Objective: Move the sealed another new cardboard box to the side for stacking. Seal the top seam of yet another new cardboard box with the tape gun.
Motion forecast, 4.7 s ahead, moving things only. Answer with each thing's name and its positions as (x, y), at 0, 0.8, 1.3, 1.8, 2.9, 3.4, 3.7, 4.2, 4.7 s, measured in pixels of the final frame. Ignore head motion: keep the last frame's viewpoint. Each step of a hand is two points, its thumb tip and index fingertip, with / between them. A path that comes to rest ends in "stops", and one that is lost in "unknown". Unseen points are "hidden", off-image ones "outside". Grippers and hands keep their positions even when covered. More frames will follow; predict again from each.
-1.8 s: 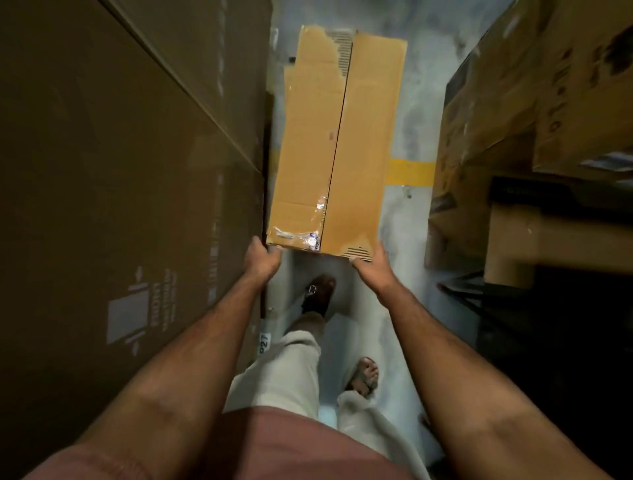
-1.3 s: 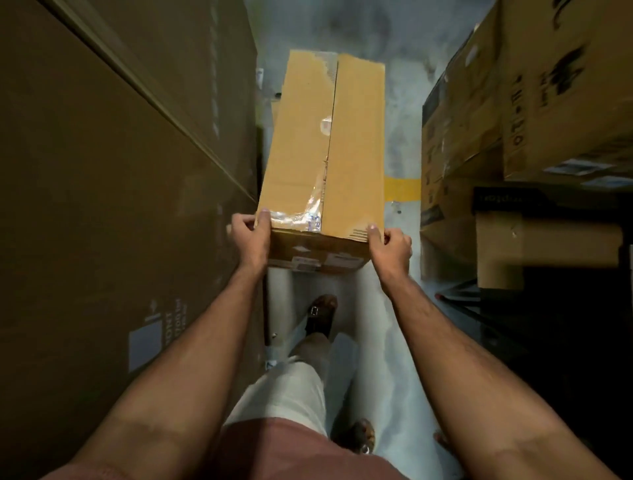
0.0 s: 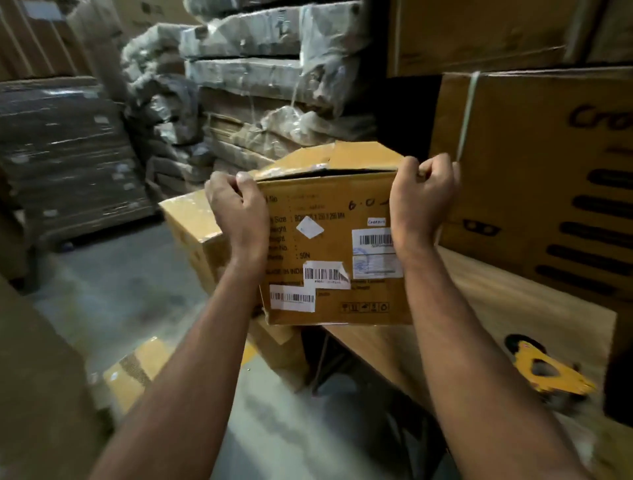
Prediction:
long brown boAt cardboard box: (334, 233) (376, 249) (376, 242) stops
yellow and black tape gun: (549, 374) (549, 374) (549, 374) (549, 374) (481, 224) (436, 198) (427, 181) (406, 181) (412, 179)
left hand: (237, 174)/(243, 186) (331, 247)/(329, 241) (330, 237)/(328, 232) (396, 283)/(403, 256) (479, 204)/(476, 151) (439, 176)/(430, 132) (425, 148)/(418, 128) (406, 157)/(401, 126) (393, 137)/(391, 137)
right hand: (416, 163)/(415, 175) (422, 251)/(430, 252) (406, 256)/(419, 243) (429, 297)/(467, 290) (465, 247)/(464, 250) (423, 222)/(423, 224) (412, 202)/(413, 203) (382, 186)/(384, 187) (380, 183)/(382, 185)

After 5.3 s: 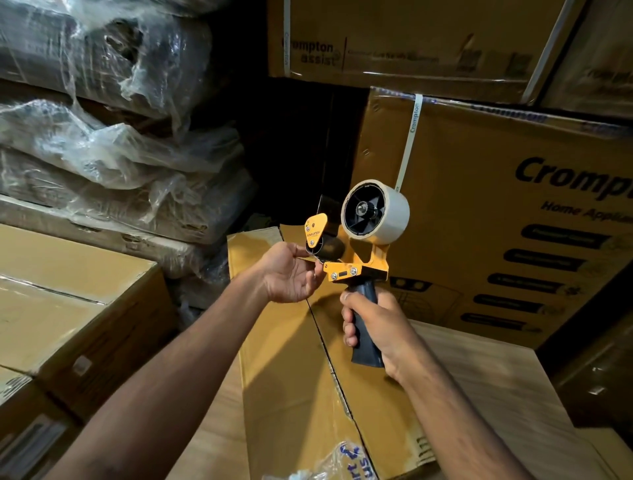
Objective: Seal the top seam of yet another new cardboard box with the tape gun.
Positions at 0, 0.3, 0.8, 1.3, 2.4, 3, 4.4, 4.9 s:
yellow and black tape gun: (360, 259) (356, 255) (336, 252) (319, 236) (304, 245) (305, 244) (356, 334) outside
left hand: (312, 253)/(328, 263) (317, 255)/(313, 264) (298, 247)/(302, 251) (290, 217)/(290, 224) (279, 235)/(277, 238) (282, 242)/(282, 237) (285, 308)/(279, 290) unknown
right hand: (339, 296)/(344, 304) (337, 293)/(340, 300) (324, 289)/(327, 293) (314, 274)/(316, 278) (300, 282)/(301, 284) (307, 259)/(302, 275) (346, 355)/(338, 379) outside

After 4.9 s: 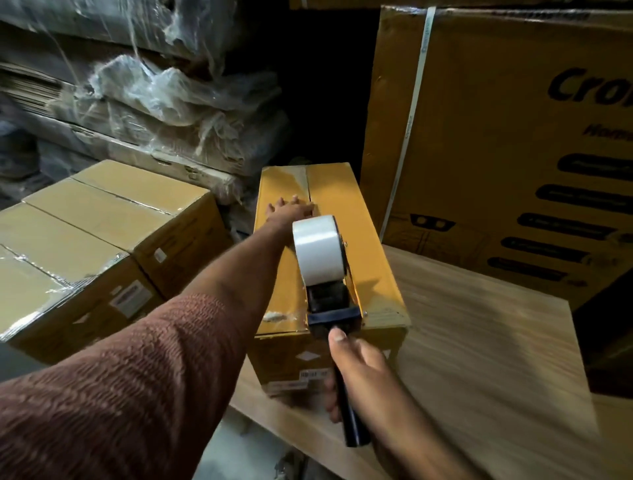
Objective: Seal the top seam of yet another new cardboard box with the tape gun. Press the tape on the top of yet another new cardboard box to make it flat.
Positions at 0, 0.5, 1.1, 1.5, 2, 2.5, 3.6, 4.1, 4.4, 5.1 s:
yellow and black tape gun: (329, 300) (331, 307) (341, 363) (335, 378) (347, 410) (342, 406) (508, 422) (518, 427) stops
right hand: (331, 322)/(321, 352) (332, 337)/(326, 361) (329, 426)/(333, 421) (313, 438)/(326, 460) (331, 474)/outside (311, 453)/(312, 470) outside/(489, 464) (433, 413)/(434, 385) (343, 327)/(342, 296) (325, 373)/(336, 328)

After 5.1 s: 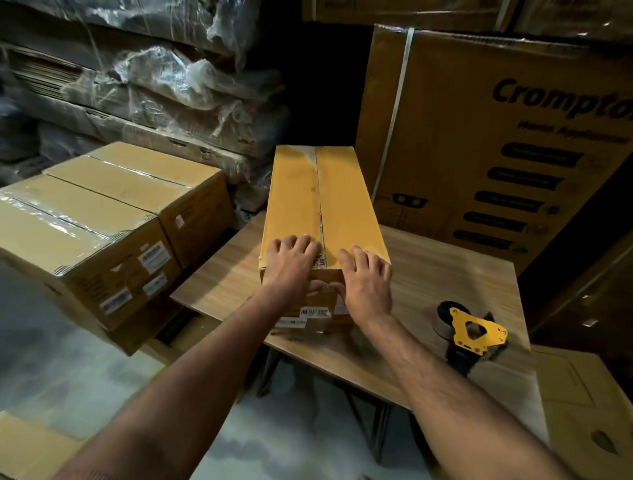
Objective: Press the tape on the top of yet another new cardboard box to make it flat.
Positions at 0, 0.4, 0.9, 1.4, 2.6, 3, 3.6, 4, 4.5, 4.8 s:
long brown boAt cardboard box: (322, 238) (320, 240) (322, 253) (329, 272) stops
left hand: (326, 283)/(319, 240) (319, 282)/(312, 238) (314, 272)/(305, 255) (314, 214)/(307, 211) (318, 155)/(317, 163) (317, 158)/(316, 155) (317, 177)/(320, 169) (318, 184)/(322, 177) (317, 199)/(320, 189) (316, 201)/(318, 192)
right hand: (335, 286)/(344, 252) (332, 285)/(340, 253) (322, 266)/(332, 268) (318, 217)/(324, 208) (323, 159)/(319, 159) (325, 164)/(320, 156) (324, 174)/(320, 165) (326, 184)/(321, 177) (326, 196)/(320, 187) (327, 215)/(320, 208)

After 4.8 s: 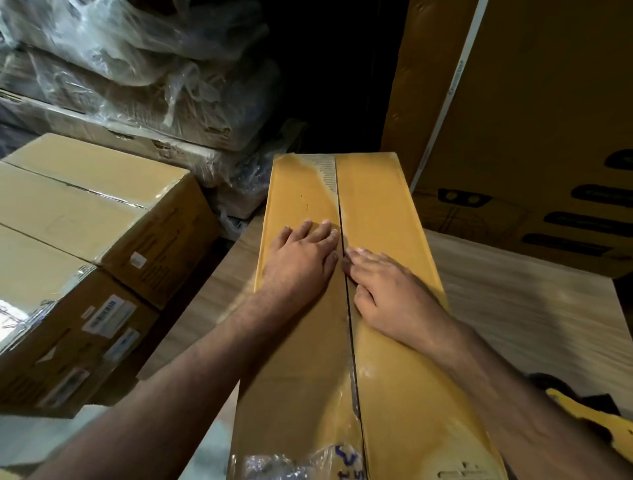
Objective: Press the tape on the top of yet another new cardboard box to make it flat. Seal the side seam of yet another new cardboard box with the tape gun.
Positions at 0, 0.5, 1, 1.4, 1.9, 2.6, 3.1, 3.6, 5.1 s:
long brown boAt cardboard box: (351, 317) (351, 317) (351, 317) (351, 317) (350, 281) (234, 346) (225, 318) (221, 322) (221, 322)
yellow and black tape gun: (589, 416) (589, 416) (589, 416) (589, 416) (589, 416) (589, 416) (589, 416) (589, 416) (486, 236)
left hand: (334, 248)/(336, 224) (334, 294)/(336, 260) (339, 375)/(346, 331) outside/(342, 398) outside/(290, 379) outside/(400, 424) (363, 376)/(343, 310) outside/(507, 457) outside/(507, 104)
right hand: (357, 282)/(341, 258) (359, 359)/(341, 327) (367, 450)/(347, 407) outside/(343, 406) outside/(338, 440) (457, 413)/(453, 379) (385, 401)/(398, 328) outside/(524, 468) (531, 345)/(540, 356)

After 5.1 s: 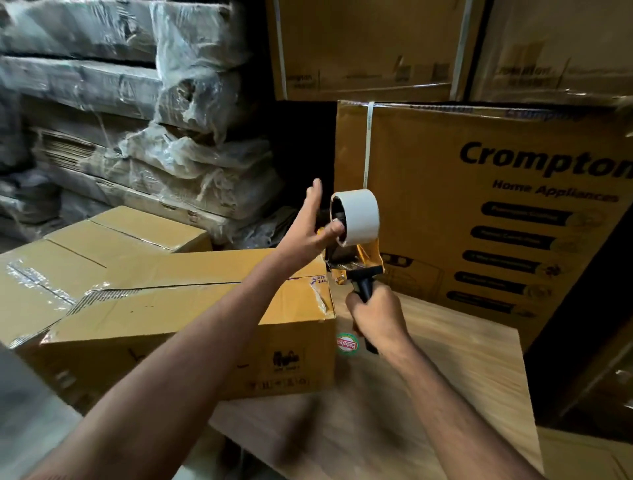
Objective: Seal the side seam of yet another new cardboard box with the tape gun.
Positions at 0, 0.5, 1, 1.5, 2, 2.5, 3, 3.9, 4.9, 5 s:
yellow and black tape gun: (356, 255) (352, 245) (355, 241) (352, 261) (347, 266) (346, 266) (350, 293) (355, 327) (354, 368) (352, 369)
left hand: (345, 215)/(316, 181) (314, 237)/(319, 246) (319, 234)/(321, 238) (322, 234)/(321, 236) (321, 245)/(317, 248) (319, 243)/(316, 249) (328, 247)/(318, 253) (318, 298)/(332, 286) (317, 344)/(328, 294) (318, 345)/(329, 294)
right hand: (349, 293)/(352, 298) (340, 277)/(340, 287) (339, 266)/(342, 268) (336, 279)/(337, 283) (332, 286)/(331, 290) (333, 288)/(330, 290) (336, 319)/(336, 322) (347, 364)/(349, 372) (340, 413)/(343, 421) (333, 412)/(335, 421)

